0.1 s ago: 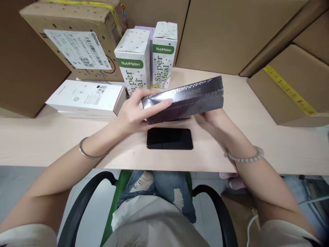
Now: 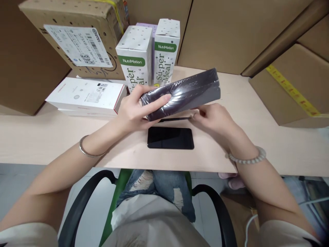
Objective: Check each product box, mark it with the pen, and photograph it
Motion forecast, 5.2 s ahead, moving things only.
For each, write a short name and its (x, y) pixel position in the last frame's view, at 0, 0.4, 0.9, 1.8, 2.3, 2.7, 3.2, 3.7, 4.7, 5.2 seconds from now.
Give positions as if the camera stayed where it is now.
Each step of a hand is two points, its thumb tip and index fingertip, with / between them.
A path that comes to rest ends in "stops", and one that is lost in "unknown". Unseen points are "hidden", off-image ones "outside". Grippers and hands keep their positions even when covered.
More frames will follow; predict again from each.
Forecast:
dark shrink-wrapped product box: (181, 95) (180, 102) (182, 106) (189, 109) (177, 99) (177, 97) (176, 96) (174, 95) (171, 98) (175, 93)
black pen: (175, 119) (172, 120) (184, 123) (249, 137) (175, 123) stops
black smartphone: (171, 138) (171, 138) (171, 138) (171, 138) (171, 138) (171, 138) (170, 139) (230, 85) (200, 100) (167, 146)
left hand: (163, 113)/(170, 97) (164, 117)/(173, 101) (164, 120)/(178, 105) (167, 117)/(175, 105) (158, 114)/(164, 104) (161, 115)/(166, 103) (164, 112)/(165, 102) (163, 114)/(166, 101) (161, 113)/(166, 101) (162, 111)/(162, 82)
right hand: (192, 115)/(188, 112) (186, 119)/(184, 120) unknown

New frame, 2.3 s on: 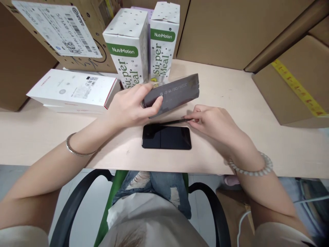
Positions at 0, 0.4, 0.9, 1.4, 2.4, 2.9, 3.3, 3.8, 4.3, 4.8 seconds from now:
dark shrink-wrapped product box: (172, 96) (172, 93) (170, 92) (170, 92) (165, 95) (170, 90) (171, 92) (187, 105) (217, 74) (213, 78)
black smartphone: (167, 137) (167, 137) (166, 138) (236, 78) (199, 97) (163, 146) stops
left hand: (154, 112)/(160, 101) (157, 113)/(162, 100) (160, 110)/(161, 98) (159, 112)/(161, 98) (157, 111)/(162, 98) (158, 109)/(157, 76) (159, 112)/(161, 81) (157, 121)/(165, 96) (157, 107)/(153, 78) (158, 109)/(164, 101)
right hand: (191, 120)/(183, 121) (175, 134)/(175, 124) (178, 149)/(170, 129) (220, 133)/(225, 77) (192, 134)/(206, 88) (173, 157)/(158, 135) (168, 156)/(164, 137) (206, 112)/(226, 65) (217, 96)/(242, 68) (206, 96)/(211, 82)

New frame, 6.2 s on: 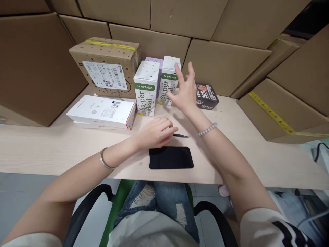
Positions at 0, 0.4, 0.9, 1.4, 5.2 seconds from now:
white Super Meal avocado box: (169, 80) (170, 79) (194, 96) (192, 119) (191, 112)
left hand: (172, 133)/(176, 131) (173, 131)/(178, 128) (168, 124)/(171, 113) (172, 131)/(172, 104) (175, 135)/(168, 108)
right hand: (168, 90)/(176, 63) (161, 87)/(174, 67) (196, 102)/(208, 72) (193, 129)/(199, 104) unknown

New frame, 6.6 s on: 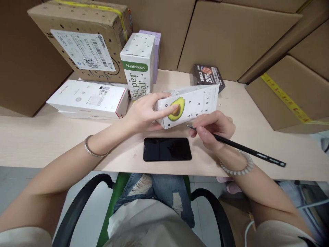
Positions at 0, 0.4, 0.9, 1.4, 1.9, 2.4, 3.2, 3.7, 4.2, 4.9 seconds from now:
black pen: (236, 145) (225, 141) (230, 135) (202, 164) (163, 134) stops
black smartphone: (167, 149) (167, 149) (167, 149) (167, 149) (167, 149) (165, 149) (204, 102) (194, 109) (172, 143) (163, 154)
white Super Meal avocado box: (188, 106) (187, 106) (189, 109) (186, 103) (188, 102) (188, 100) (176, 105) (169, 104) (188, 102) (191, 105)
left hand: (169, 125)/(177, 109) (170, 126)/(176, 101) (173, 131)/(183, 102) (168, 126)/(171, 90) (167, 125)/(176, 101) (169, 126)/(165, 80) (169, 126)/(166, 95) (170, 126)/(166, 93) (167, 124)/(165, 92) (167, 126)/(170, 95)
right hand: (194, 127)/(196, 131) (181, 124)/(188, 128) (179, 122)/(186, 126) (184, 134)/(182, 140) (178, 136)/(175, 135) (174, 161)/(166, 140) (189, 133)/(213, 92) (187, 133)/(207, 95) (178, 152)/(169, 125) (172, 165)/(161, 142)

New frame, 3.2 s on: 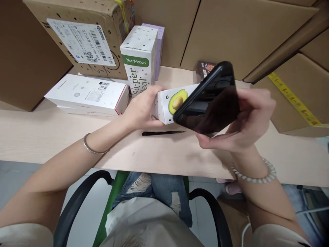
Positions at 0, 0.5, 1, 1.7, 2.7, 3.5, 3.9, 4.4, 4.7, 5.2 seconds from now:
black smartphone: (208, 101) (197, 108) (172, 143) (163, 154) (166, 152) stops
white Super Meal avocado box: (177, 103) (170, 102) (192, 99) (195, 103) hidden (223, 68) (223, 60) (235, 56) stops
white Super Meal avocado box: (139, 60) (139, 60) (139, 60) (139, 60) (139, 60) (139, 60) (139, 60) (139, 55) (155, 57) (193, 83)
left hand: (169, 125)/(167, 92) (170, 125)/(167, 91) (167, 123)/(167, 89) (167, 125)/(172, 93) (156, 102)/(143, 66) (162, 110)/(165, 89) (158, 105)/(162, 100) (150, 106)/(157, 110) (148, 103)/(155, 107) (163, 99)/(158, 82)
right hand: (191, 133)/(218, 90) (188, 133)/(212, 93) (178, 152)/(170, 125) (171, 165)/(161, 141) unknown

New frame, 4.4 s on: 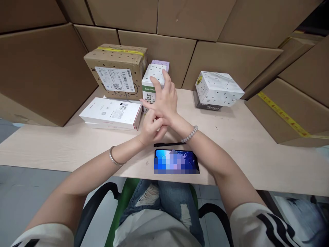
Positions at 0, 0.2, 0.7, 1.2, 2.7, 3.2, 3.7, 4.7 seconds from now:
white Super Meal avocado box: (153, 84) (164, 84) (196, 104) (193, 112) (195, 106) (186, 117) (185, 117) (184, 111)
left hand: (164, 122)/(169, 125) (162, 119)/(168, 123) (173, 116)/(168, 103) unknown
right hand: (144, 99)/(150, 76) (155, 96)/(165, 79) (210, 109)/(221, 94) (225, 105)/(214, 93) (201, 117)/(198, 107) (194, 124)/(192, 108) (192, 125)/(191, 112) (189, 132)/(190, 131)

